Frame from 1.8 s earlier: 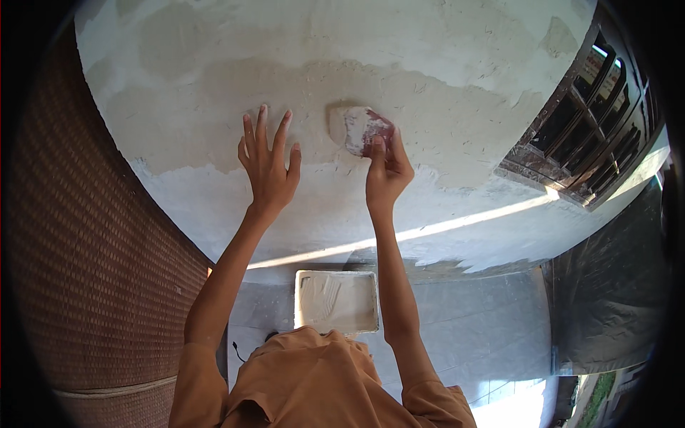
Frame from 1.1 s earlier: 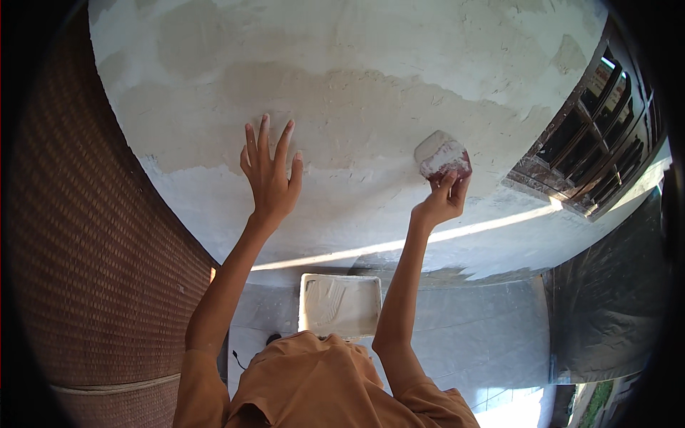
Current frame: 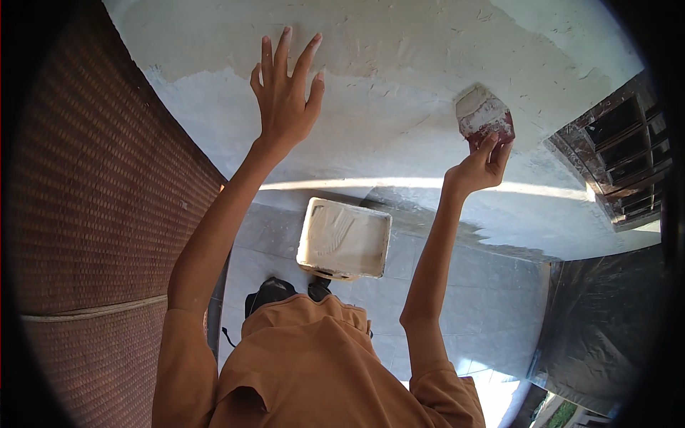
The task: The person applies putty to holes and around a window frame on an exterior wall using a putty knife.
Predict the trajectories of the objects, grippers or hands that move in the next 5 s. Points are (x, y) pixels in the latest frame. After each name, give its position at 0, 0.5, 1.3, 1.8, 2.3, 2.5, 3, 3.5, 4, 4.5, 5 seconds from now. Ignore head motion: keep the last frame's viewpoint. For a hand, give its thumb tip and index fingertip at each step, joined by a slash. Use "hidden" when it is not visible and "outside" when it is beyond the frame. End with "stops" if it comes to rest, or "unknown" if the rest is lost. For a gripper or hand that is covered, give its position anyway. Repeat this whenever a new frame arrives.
dark red putty scraper: (484, 117) (392, 240) (314, 249) (308, 256) (322, 257) (329, 253) (361, 199) (424, 103) outside outside hidden
left hand: (317, 76)/(320, 38) (280, 210)/(273, 203) (300, 260)/(296, 259) (302, 262)/(302, 258) (303, 263)/(305, 259) (293, 259)/(295, 258) (278, 196)/(281, 182) (197, 68)/(187, 18) unknown
right hand: (494, 135)/(506, 131) (401, 249)/(411, 240) (323, 247)/(320, 239) (314, 253)/(310, 247) (320, 249)/(316, 243) (331, 247)/(330, 240) (372, 212)/(377, 195) (437, 139)/(440, 115) (420, 20)/(417, 0) outside unknown

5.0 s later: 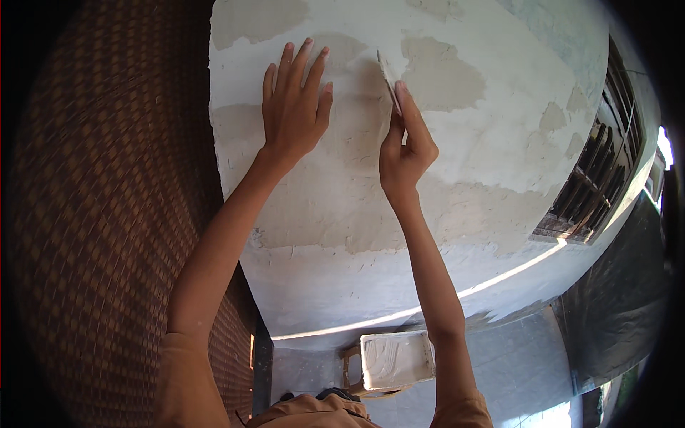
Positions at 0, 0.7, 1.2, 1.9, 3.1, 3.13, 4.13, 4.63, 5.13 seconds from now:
dark red putty scraper: (389, 82) (354, 100) (388, 71) (412, 52) (362, 61) (371, 63) (464, 90) (404, 62) (395, 60)
left hand: (326, 85)/(327, 51) (318, 80)/(315, 43) (315, 76)/(313, 38) (319, 78)/(317, 40) (315, 76)/(310, 40) (316, 76)/(312, 40) (322, 78)/(317, 43) (321, 80)/(312, 43) (316, 80)/(306, 42)
right hand: (400, 111)/(403, 84) (361, 136)/(340, 110) (409, 73)/(422, 49) (435, 53)/(449, 35) (404, 60)/(415, 36) (417, 64)/(428, 42) (470, 91)/(486, 77) (442, 69)/(455, 52) (428, 64)/(442, 47)

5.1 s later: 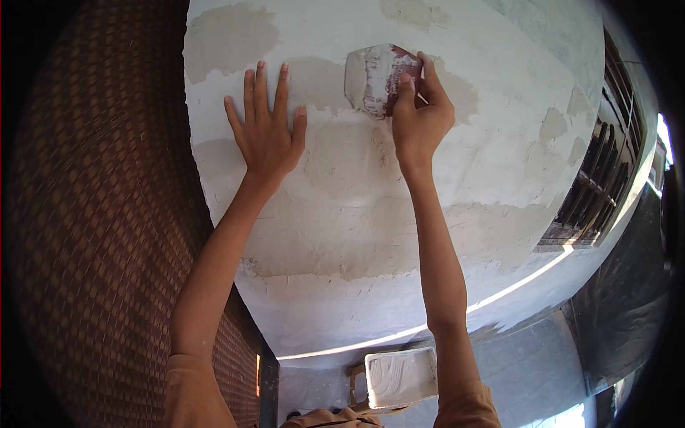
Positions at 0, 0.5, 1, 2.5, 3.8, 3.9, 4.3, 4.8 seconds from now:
dark red putty scraper: (382, 80) (462, 99) (479, 119) (416, 76) (435, 107) (470, 111) (415, 137) (427, 308)
left hand: (301, 108)/(288, 68) (305, 107)/(292, 67) (310, 108)/(296, 68) (301, 109)/(289, 69) (298, 111)/(287, 70) (303, 110)/(291, 70) (305, 132)/(291, 92) (323, 304)/(299, 288)
right hand: (417, 82)/(431, 62) (472, 101)/(489, 89) (486, 120)/(503, 109) (437, 71)/(440, 46) (451, 110)/(467, 96) (484, 120)/(501, 109) (440, 140)/(457, 118) (441, 306)/(450, 287)

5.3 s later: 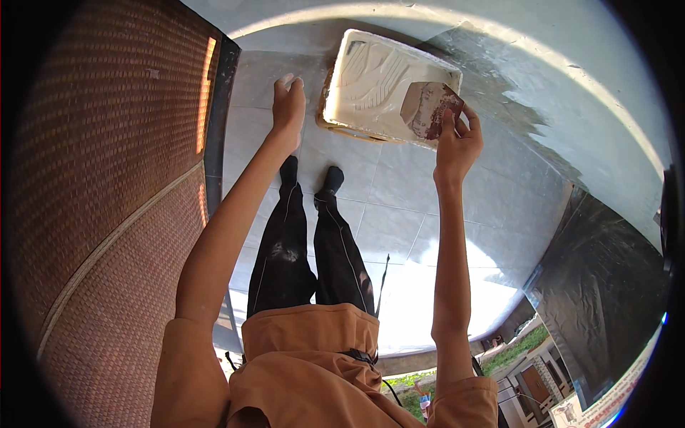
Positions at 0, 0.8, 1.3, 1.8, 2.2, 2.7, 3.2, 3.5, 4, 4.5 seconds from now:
dark red putty scraper: (430, 110) (367, 58) (348, 89) (353, 97) (355, 100) (413, 58) hidden hidden hidden hidden
left hand: (299, 80)/(289, 76) (325, 115)/(334, 117) (324, 116)/(334, 120) (325, 116)/(334, 120) (323, 116)/(329, 118) (302, 49)/(290, 36) unknown
right hand: (448, 110)/(455, 103) (375, 66)/(367, 55) (356, 91)/(355, 80) (362, 93)/(369, 88) (368, 97)/(368, 94) (426, 69)/(419, 53) unknown

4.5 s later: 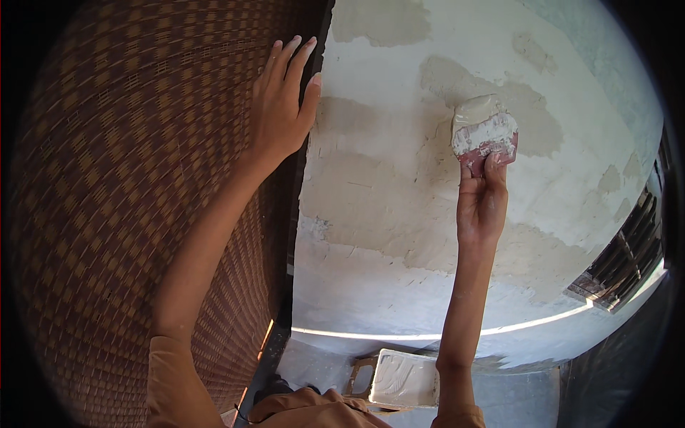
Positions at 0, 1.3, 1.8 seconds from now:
dark red putty scraper: (485, 134) (348, 63) (347, 80)
left hand: (316, 79)/(313, 42) (319, 61)/(320, 34) (312, 59)/(313, 33)
right hand: (496, 154)/(494, 134) (349, 91)/(333, 65) (353, 111)/(335, 84)

